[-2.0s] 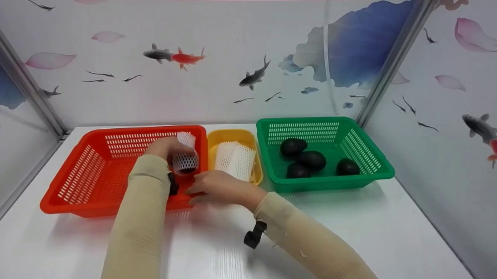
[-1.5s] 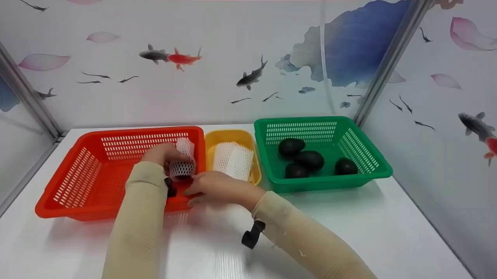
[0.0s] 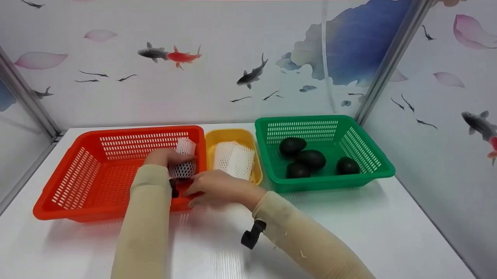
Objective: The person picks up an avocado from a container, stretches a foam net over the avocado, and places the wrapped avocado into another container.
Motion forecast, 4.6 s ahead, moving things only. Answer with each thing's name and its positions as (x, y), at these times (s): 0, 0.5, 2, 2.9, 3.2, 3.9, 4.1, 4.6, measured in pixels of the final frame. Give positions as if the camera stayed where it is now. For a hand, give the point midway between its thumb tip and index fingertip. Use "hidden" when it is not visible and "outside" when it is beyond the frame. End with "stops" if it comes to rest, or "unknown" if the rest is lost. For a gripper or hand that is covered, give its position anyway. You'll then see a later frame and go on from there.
dark avocado: (298, 170) (298, 170) (298, 170) (298, 170) (298, 170) (298, 168) (298, 168) (292, 155)
left hand: (190, 157) (193, 158) (177, 111) (240, 124) (260, 142) (271, 161) stops
right hand: (192, 204) (192, 204) (195, 195) (280, 160) (293, 168) (301, 173) (300, 169) (292, 151)

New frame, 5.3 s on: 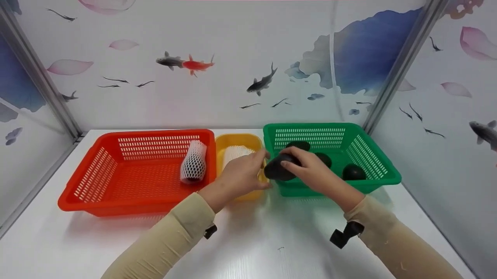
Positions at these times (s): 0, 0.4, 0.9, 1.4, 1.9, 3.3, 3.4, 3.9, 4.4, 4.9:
dark avocado: (280, 168) (272, 177) (266, 184) (258, 197) (259, 207) (257, 212) (257, 214) (258, 208) (258, 212) (259, 219)
left hand: (275, 173) (273, 179) (263, 186) (256, 198) (256, 207) (252, 207) stops
right hand: (282, 159) (275, 164) (273, 184) (266, 199) (267, 208) (265, 211) (264, 213) (266, 210) (263, 211) (263, 217)

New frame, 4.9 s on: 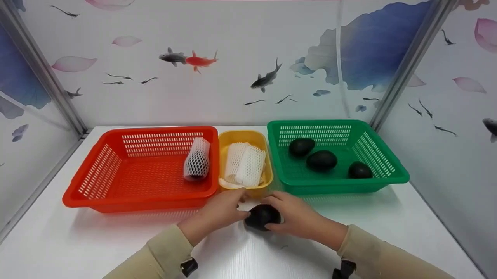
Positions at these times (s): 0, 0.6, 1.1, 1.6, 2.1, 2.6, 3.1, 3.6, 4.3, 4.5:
dark avocado: (262, 217) (263, 213) (264, 204) stops
white foam net sleeve: (251, 166) (251, 166) (251, 166) (251, 166) (251, 166) (253, 164) (251, 166) (250, 167) (255, 186) (257, 191)
left hand: (254, 207) (254, 208) (254, 209) (258, 200) (252, 180) (250, 177) (245, 163) (240, 160) (241, 174) (247, 179)
right hand: (267, 215) (267, 214) (268, 206) (268, 204) (269, 198) (270, 200) (271, 198) (273, 191) (269, 189) (268, 190)

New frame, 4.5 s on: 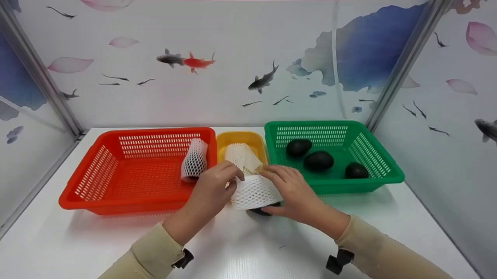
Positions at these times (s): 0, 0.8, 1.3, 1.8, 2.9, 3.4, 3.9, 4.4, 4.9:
dark avocado: (263, 211) (263, 211) (263, 211) (263, 211) (267, 204) (267, 205) (265, 205) (273, 196) (286, 185)
white foam net sleeve: (255, 191) (259, 194) (258, 198) (255, 196) (237, 197) (239, 198) (238, 190) stops
left hand: (245, 180) (258, 187) (256, 200) (245, 197) (227, 198) (229, 199) (231, 193) stops
right hand: (265, 191) (268, 193) (263, 197) (266, 197) (271, 206) (269, 206) (271, 208) (280, 200) (294, 191)

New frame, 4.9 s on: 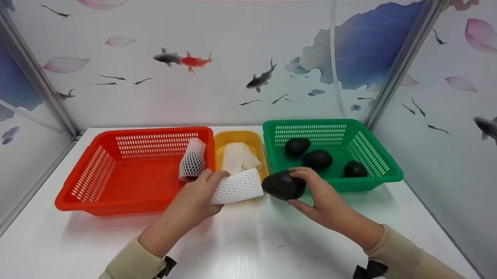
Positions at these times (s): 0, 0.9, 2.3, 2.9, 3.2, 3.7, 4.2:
dark avocado: (283, 185) (278, 188) (267, 190) stops
white foam net sleeve: (238, 187) (246, 190) (250, 190) (256, 190) (259, 191) stops
left hand: (231, 192) (242, 190) (255, 191) (264, 188) stops
right hand: (293, 190) (286, 193) (283, 193) (280, 195) (277, 196) (272, 195) (267, 190)

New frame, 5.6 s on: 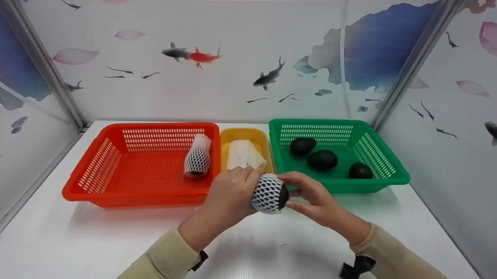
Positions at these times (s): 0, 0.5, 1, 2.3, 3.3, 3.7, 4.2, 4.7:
dark avocado: (269, 194) (269, 193) (269, 192) (272, 178) (280, 165) (275, 165) (261, 162) (220, 151)
white foam net sleeve: (264, 193) (266, 193) (268, 192) (268, 172) (282, 160) (276, 160) (262, 156) (220, 145)
left hand: (271, 186) (274, 190) (276, 190) (254, 159) (269, 169) (266, 171) (261, 162) (225, 149)
right hand: (285, 191) (288, 189) (287, 191) (289, 179) (301, 169) (296, 169) (279, 165) (245, 172)

